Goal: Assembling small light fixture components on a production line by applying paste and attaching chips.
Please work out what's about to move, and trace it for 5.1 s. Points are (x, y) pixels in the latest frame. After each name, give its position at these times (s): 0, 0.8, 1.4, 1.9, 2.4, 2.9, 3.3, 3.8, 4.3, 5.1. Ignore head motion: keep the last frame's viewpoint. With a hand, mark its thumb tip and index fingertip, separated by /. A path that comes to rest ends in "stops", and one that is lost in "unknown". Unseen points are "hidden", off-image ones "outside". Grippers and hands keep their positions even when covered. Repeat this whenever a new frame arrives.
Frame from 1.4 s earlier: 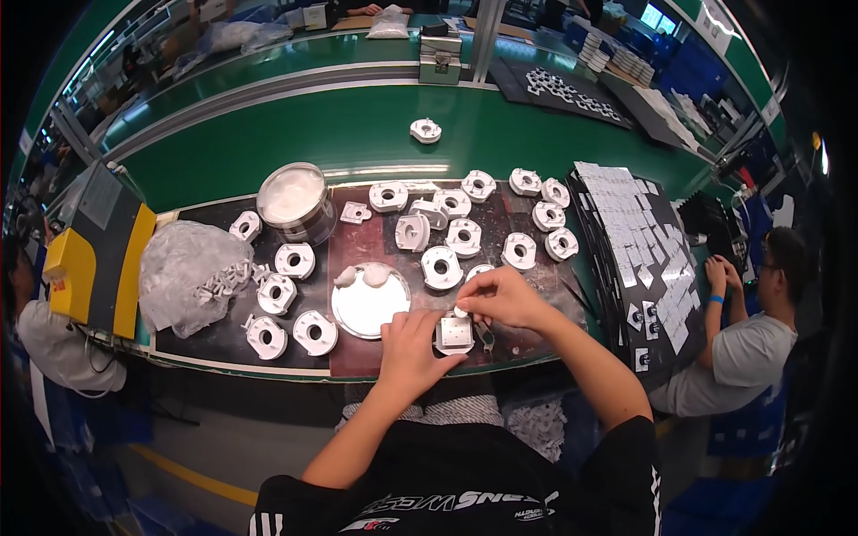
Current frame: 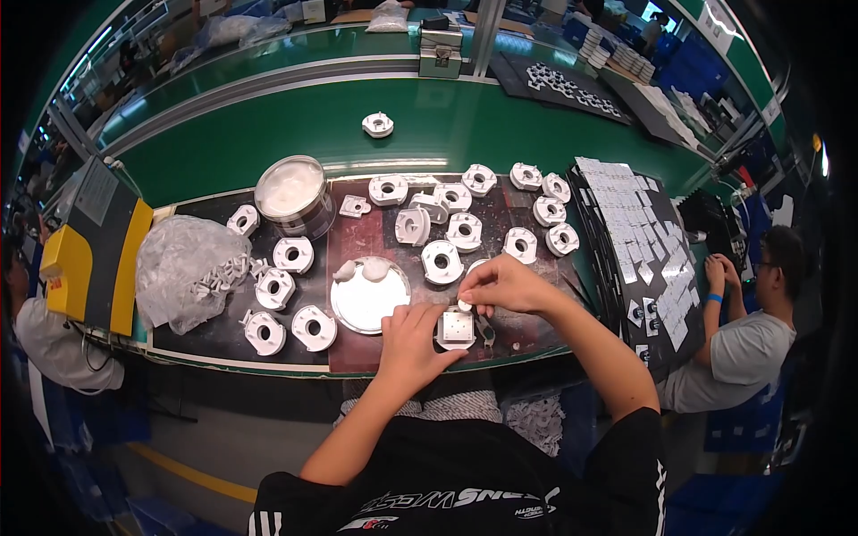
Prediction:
white round housing with square chip board: (456, 330) (460, 332) (279, 281) (220, 172) (219, 178) (219, 170) stops
white round plastic housing: (377, 125) (377, 125) (377, 125) (303, 121) (419, 238) (458, 339) (469, 331) (466, 320) (455, 321) (455, 331)
square white chip board with black lens: (642, 354) (642, 354) (642, 354) (642, 354) (642, 354) (642, 354) (642, 354) (623, 352) (474, 371) (462, 325)
small white plastic knob: hidden (462, 312) (280, 261) (220, 161) (218, 169) hidden hidden hidden hidden hidden
left hand: (459, 354)/(447, 309) (462, 357)/(450, 312) (305, 319)/(267, 267) (232, 188)/(216, 172) (227, 195)/(202, 171) (394, 369)/(405, 321) (442, 347)/(449, 305) (452, 337)/(440, 290) (456, 365)/(466, 372) (458, 355)/(449, 307)

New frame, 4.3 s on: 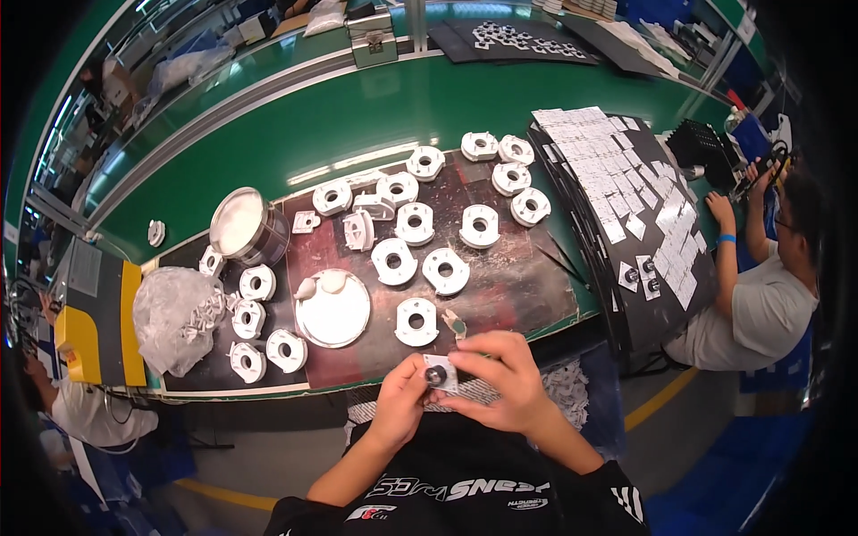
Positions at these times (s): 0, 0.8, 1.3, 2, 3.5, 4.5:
square white chip board with black lens: (438, 374) (425, 325) (425, 328) (432, 331) (427, 325) (427, 325)
left hand: (424, 368)/(437, 373) (436, 352)/(415, 305) (436, 352)/(414, 310) (441, 353)/(417, 313) (219, 332)/(219, 329) (371, 379)/(361, 364)
right hand: (448, 394)/(453, 352) (438, 341)/(423, 312) (438, 344)/(419, 319) (444, 347)/(425, 323) (493, 297)/(498, 287) (379, 375)/(373, 364)

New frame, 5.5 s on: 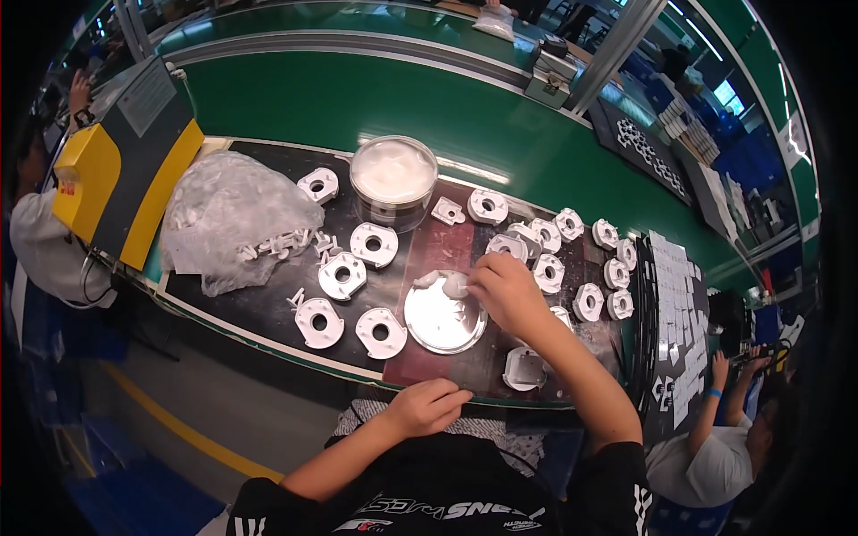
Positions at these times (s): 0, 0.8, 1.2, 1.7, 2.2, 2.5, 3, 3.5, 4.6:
white round plastic housing: (524, 370) (524, 370) (524, 370) (524, 370) (520, 370) (522, 370) (525, 373) (531, 375) (314, 112)
square white chip board with black lens: (526, 368) (526, 368) (526, 368) (526, 368) (521, 367) (523, 367) (523, 370) (524, 373) (313, 110)
small white plastic knob: (465, 284) (502, 334) (523, 375) (539, 403) (534, 348) (533, 347) (528, 353) (525, 353) hidden
left hand: (458, 406)/(468, 393) (478, 375)/(497, 361) (511, 390)/(514, 387) (520, 406)/(522, 396) (518, 389)/(518, 342) (517, 388)/(519, 344) (512, 389)/(520, 347) (514, 395)/(518, 338) (311, 120)/(289, 85)
right hand: (474, 293)/(476, 284) (506, 341)/(485, 338) (529, 385)/(516, 372) (551, 401)/(543, 393) (540, 345)/(534, 341) (537, 342)/(531, 339) (531, 347)/(526, 344) (549, 337)/(541, 331) (556, 385)/(556, 386)

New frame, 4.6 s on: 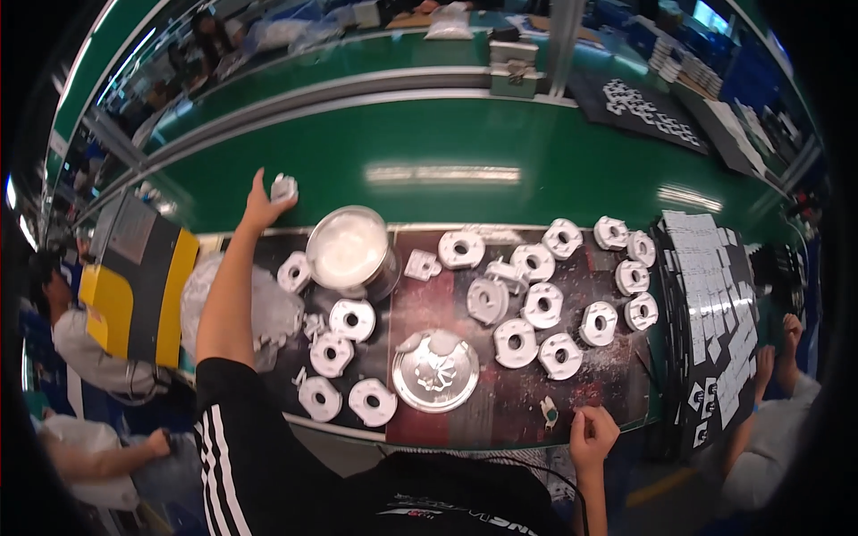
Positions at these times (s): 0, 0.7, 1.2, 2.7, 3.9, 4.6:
white round plastic housing: (284, 190) (256, 238) stops
white round plastic housing: (373, 401) (376, 400) (507, 427) (527, 410) (544, 417) (534, 409)
square white chip board with black lens: (284, 188) (257, 211) hidden hidden hidden hidden
square white chip board with black lens: (701, 433) (701, 433) (701, 433) (554, 428) (584, 438) (546, 413)
left hand: (285, 197)/(256, 170) (393, 418)/(372, 372) (503, 444)/(513, 404) (521, 441)/(510, 404) (533, 440)/(537, 403) (536, 428)/(536, 383)
right hand: (578, 412)/(578, 413) (578, 410)/(578, 410) (670, 437)/(668, 436) (547, 444)/(559, 411) (581, 458)/(576, 407) (542, 429)/(547, 401)

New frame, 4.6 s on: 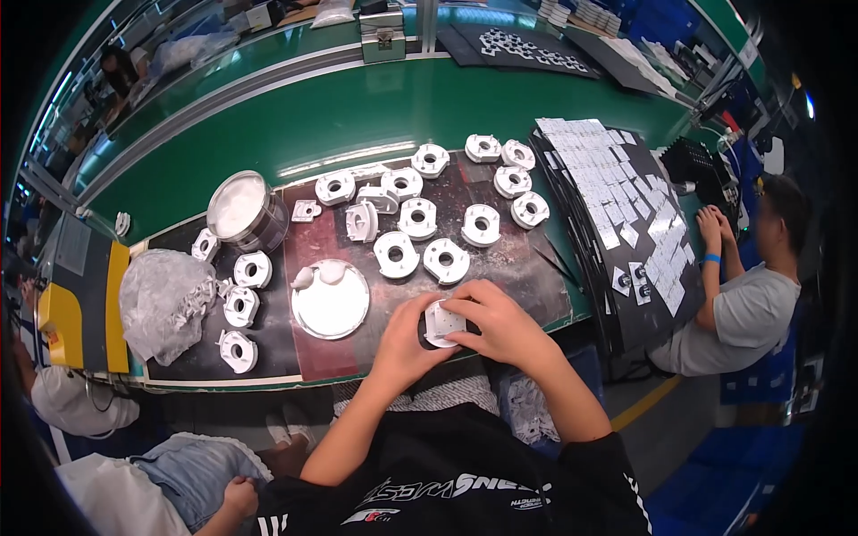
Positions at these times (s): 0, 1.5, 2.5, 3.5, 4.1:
white round plastic housing: (442, 324) (413, 315) stops
square white chip board with black lens: (448, 319) (413, 311) stops
small white plastic knob: hidden hidden (235, 337) (333, 272) (329, 280)
left hand: (453, 345)/(436, 297) (321, 341)/(309, 333) (242, 345)/(237, 345) (401, 361)/(394, 355) (388, 359)/(385, 348)
right hand: (454, 339)/(447, 307) (457, 326)/(455, 291) (458, 332)/(454, 324) (358, 271)/(353, 265) (358, 284)/(354, 276)

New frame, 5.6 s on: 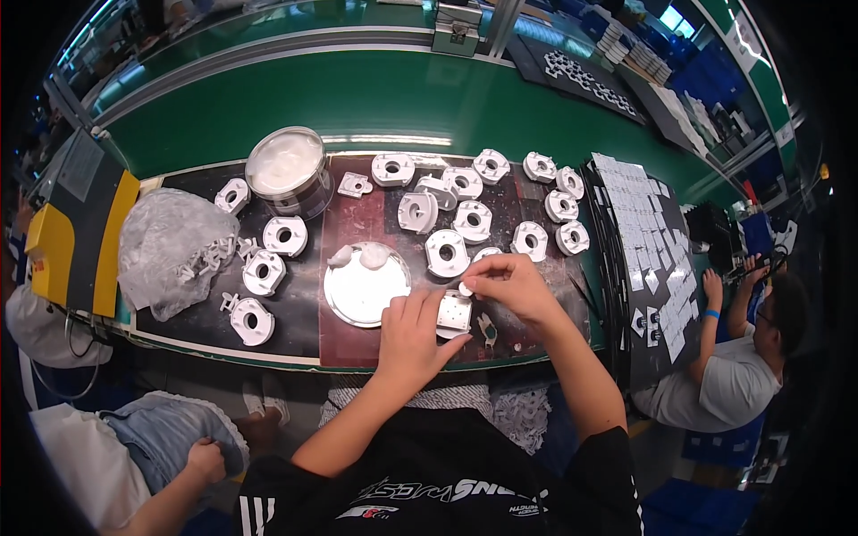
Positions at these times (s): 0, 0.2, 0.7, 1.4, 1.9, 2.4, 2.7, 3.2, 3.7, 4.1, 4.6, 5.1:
white round plastic housing: (452, 315) (450, 314) (451, 320) (217, 140) stops
white round plastic housing: (264, 272) (264, 272) (264, 272) (264, 272) (264, 272) (223, 267) (430, 339) (482, 329) (479, 329) (479, 328) (472, 335) (478, 337)
square white chip board with black lens: (454, 312) (453, 312) (454, 317) (217, 142) (213, 134) hidden hidden hidden hidden hidden hidden hidden
square white chip board with black lens: hidden hidden hidden hidden hidden (659, 361) (658, 366) (615, 362) (509, 364) (512, 335) (487, 332) (484, 333)
small white plastic knob: (466, 288) (462, 290) (458, 300) (213, 133) (212, 123) hidden hidden hidden hidden hidden hidden hidden
left hand: (461, 339)/(442, 292) (460, 339)/(443, 293) (459, 342)/(442, 292) (226, 152)/(206, 142) (255, 232)/(230, 229) (240, 280)/(210, 243) (427, 355)/(424, 302) (494, 360)/(485, 336) (483, 359)/(493, 367) (469, 354)/(464, 300) (473, 349)/(469, 308) (474, 354)/(469, 310)
right hand: (466, 284)/(463, 281) (462, 287)/(459, 284) (487, 281)/(483, 269) (508, 334)/(508, 334) (513, 336)/(513, 337) (537, 348)/(537, 346) (656, 358)/(668, 354) (604, 377)/(619, 364) (497, 390)/(523, 341) (501, 356)/(513, 314) (474, 350)/(480, 312) (478, 353)/(486, 318)

